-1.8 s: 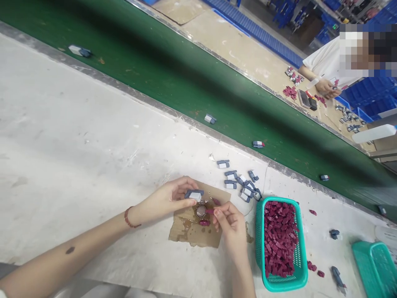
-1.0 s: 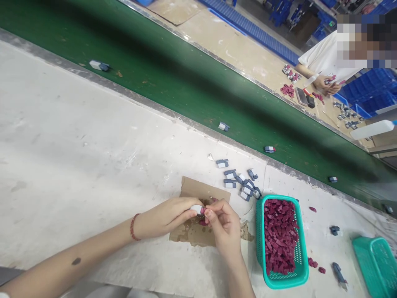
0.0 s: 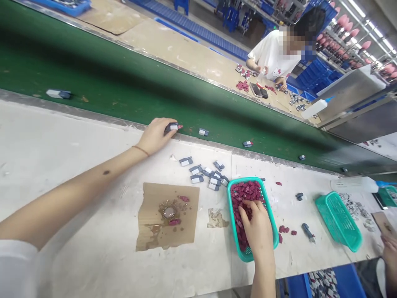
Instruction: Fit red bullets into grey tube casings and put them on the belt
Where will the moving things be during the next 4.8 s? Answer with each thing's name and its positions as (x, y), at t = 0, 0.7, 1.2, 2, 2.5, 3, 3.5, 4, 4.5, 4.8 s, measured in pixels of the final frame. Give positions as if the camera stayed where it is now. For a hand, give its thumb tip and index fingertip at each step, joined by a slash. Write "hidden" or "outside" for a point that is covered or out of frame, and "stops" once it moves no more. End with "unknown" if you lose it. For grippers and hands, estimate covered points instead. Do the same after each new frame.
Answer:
grey tube casing: (172, 127) (189, 128) stops
grey tube casing: (203, 132) (214, 136) (173, 152) (141, 194) (145, 195) (153, 204) (149, 208) (152, 213) (163, 117) (168, 118)
red bullet: (180, 127) (187, 127) (194, 127) (194, 127) (194, 127) (194, 127) (194, 127) (194, 127) hidden hidden
red bullet: hidden (246, 204) (193, 209) (159, 209) (159, 206) (165, 196) (151, 204) (157, 210) (169, 115) hidden
left hand: (176, 131)/(179, 125) (213, 137)/(215, 136) (172, 141)/(176, 147) (146, 191)/(148, 194) (148, 190)/(152, 193) (159, 207)/(161, 212) (158, 211)/(153, 220) (160, 215)/(155, 227) (167, 123)/(169, 118) (194, 131)/(195, 122)
right hand: (243, 204)/(240, 203) (252, 205)/(247, 199) (195, 208)/(193, 210) (170, 209)/(162, 215) (171, 206)/(164, 211) (175, 198)/(173, 197) (165, 206)/(158, 207) (166, 213)/(161, 218) (243, 203)/(237, 197) (243, 200)/(238, 199)

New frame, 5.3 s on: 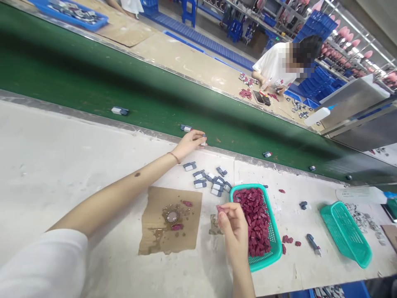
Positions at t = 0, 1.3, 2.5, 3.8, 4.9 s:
grey tube casing: (202, 142) (159, 202) (154, 203) (185, 127) (185, 127)
grey tube casing: (120, 111) (120, 111) (120, 111) (208, 136) (135, 190)
red bullet: (220, 209) (160, 199) (157, 199) (191, 127) (191, 127)
red bullet: hidden hidden hidden (252, 205) (158, 207)
left hand: (207, 139)/(206, 139) (159, 204)/(166, 201) (160, 206)/(165, 211) (207, 137)/(209, 137) (158, 197)/(160, 196)
right hand: (221, 211)/(218, 210) (177, 196)/(177, 207) (165, 199)/(166, 208) (254, 204)/(251, 199) (171, 210)/(170, 224)

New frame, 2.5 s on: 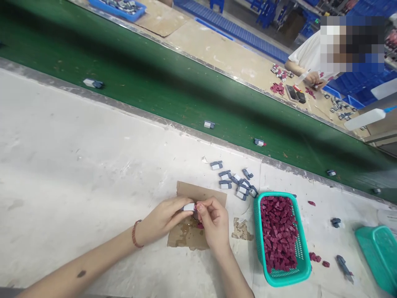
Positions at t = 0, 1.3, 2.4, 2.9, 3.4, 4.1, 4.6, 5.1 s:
grey tube casing: (189, 207) (309, 162) stops
grey tube casing: (210, 125) (238, 137) (179, 196) (182, 205) (186, 213) (188, 212) (197, 218) (199, 129)
red bullet: (197, 208) (233, 131) stops
red bullet: hidden (301, 230) (192, 212) (197, 209) (191, 209) (193, 211) (208, 219) (206, 127)
left hand: (191, 207)/(194, 212) (236, 137)/(237, 138) (191, 199)/(190, 196) (190, 210)/(186, 207) (191, 219)/(205, 200) (193, 218)/(205, 201) (193, 220)/(205, 208) (201, 132)/(202, 125)
right hand: (197, 202)/(196, 211) (292, 222)/(285, 214) (200, 211)/(197, 225) (207, 207)/(206, 212) (203, 210)/(201, 211) (200, 209)/(200, 214) (207, 215)/(204, 218) (265, 201)/(260, 202)

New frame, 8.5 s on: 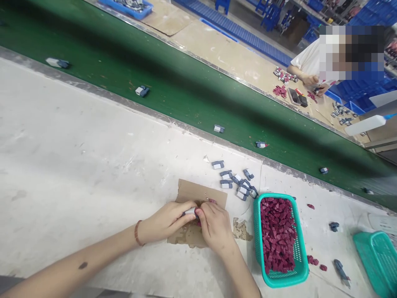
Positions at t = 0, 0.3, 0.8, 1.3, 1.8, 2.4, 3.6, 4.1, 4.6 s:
grey tube casing: (190, 212) (195, 212) (226, 133) (325, 176) stops
grey tube casing: (219, 129) (219, 129) (219, 129) (255, 148) (224, 168) (192, 193) (192, 204) (202, 212) (216, 127)
red bullet: (197, 212) (205, 214) (239, 138) (249, 139) stops
red bullet: hidden hidden hidden (297, 242) (228, 226) (198, 214) (200, 203) (211, 214) (223, 127)
left hand: (194, 213)/(189, 221) (199, 211)/(197, 214) (222, 132)/(223, 130) (246, 147)/(248, 146) (220, 164)/(215, 164) (197, 198)/(198, 187) (197, 206)/(199, 212) (202, 214)/(200, 222) (213, 130)/(215, 125)
right hand: (199, 208)/(196, 221) (210, 210)/(203, 218) (270, 223)/(264, 218) (279, 227)/(274, 225) (215, 218)/(212, 216) (201, 214)/(192, 219) (203, 205)/(202, 205) (209, 213)/(205, 217) (259, 232)/(253, 222)

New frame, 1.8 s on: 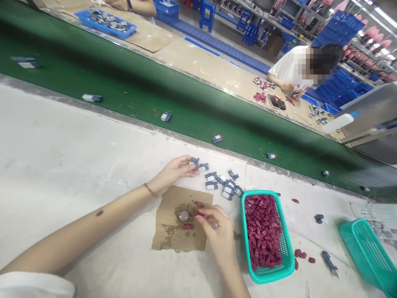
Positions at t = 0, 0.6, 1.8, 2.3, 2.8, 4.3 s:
grey tube casing: (194, 161) (164, 186) (166, 197) (176, 204) (193, 128) (235, 146)
grey tube casing: (166, 117) (166, 117) (166, 117) (166, 117) (166, 117) (258, 153)
red bullet: (199, 214) (173, 207) (170, 193) (181, 203) (200, 128) (240, 146)
left hand: (201, 163)/(198, 164) (178, 197)/(181, 187) (178, 204)/(182, 212) (183, 212)/(183, 220) (196, 133)/(198, 128) (251, 155)/(252, 150)
right hand: (198, 215)/(195, 214) (184, 213)/(176, 219) (184, 203)/(183, 203) (190, 211)/(187, 215) (240, 224)/(236, 216) (266, 224)/(263, 214)

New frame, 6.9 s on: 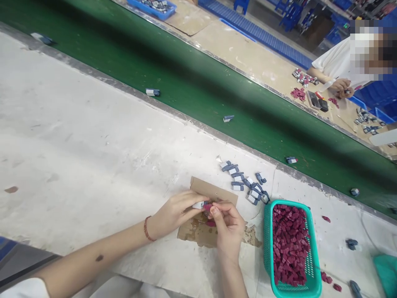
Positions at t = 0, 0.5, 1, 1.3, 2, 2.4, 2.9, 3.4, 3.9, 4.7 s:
grey tube casing: (199, 204) (198, 208) (213, 222) (243, 189) (266, 136) stops
grey tube casing: (228, 118) (228, 118) (228, 118) (228, 118) (280, 145) (257, 161) (207, 187) (201, 192) (196, 203) (203, 212)
red bullet: (208, 207) (205, 208) (223, 224) (250, 193) (271, 134) stops
red bullet: hidden hidden hidden hidden hidden (248, 228) (208, 213) (209, 213) (212, 208) (203, 217)
left hand: (203, 207)/(210, 203) (203, 211)/(210, 210) (209, 221)/(209, 219) (232, 186)/(230, 184) (276, 151)/(276, 147) (258, 154)/(258, 155) (211, 192)/(213, 184) (200, 196)/(197, 198) (202, 206)/(195, 213) (206, 213)/(195, 221)
right hand: (213, 206)/(212, 209) (209, 206)/(206, 212) (216, 216)/(213, 226) (252, 225)/(245, 218) (303, 239)/(296, 234) (250, 233)/(245, 232) (213, 213)/(206, 222) (212, 212)/(206, 222) (217, 206)/(216, 208) (204, 215)/(199, 220)

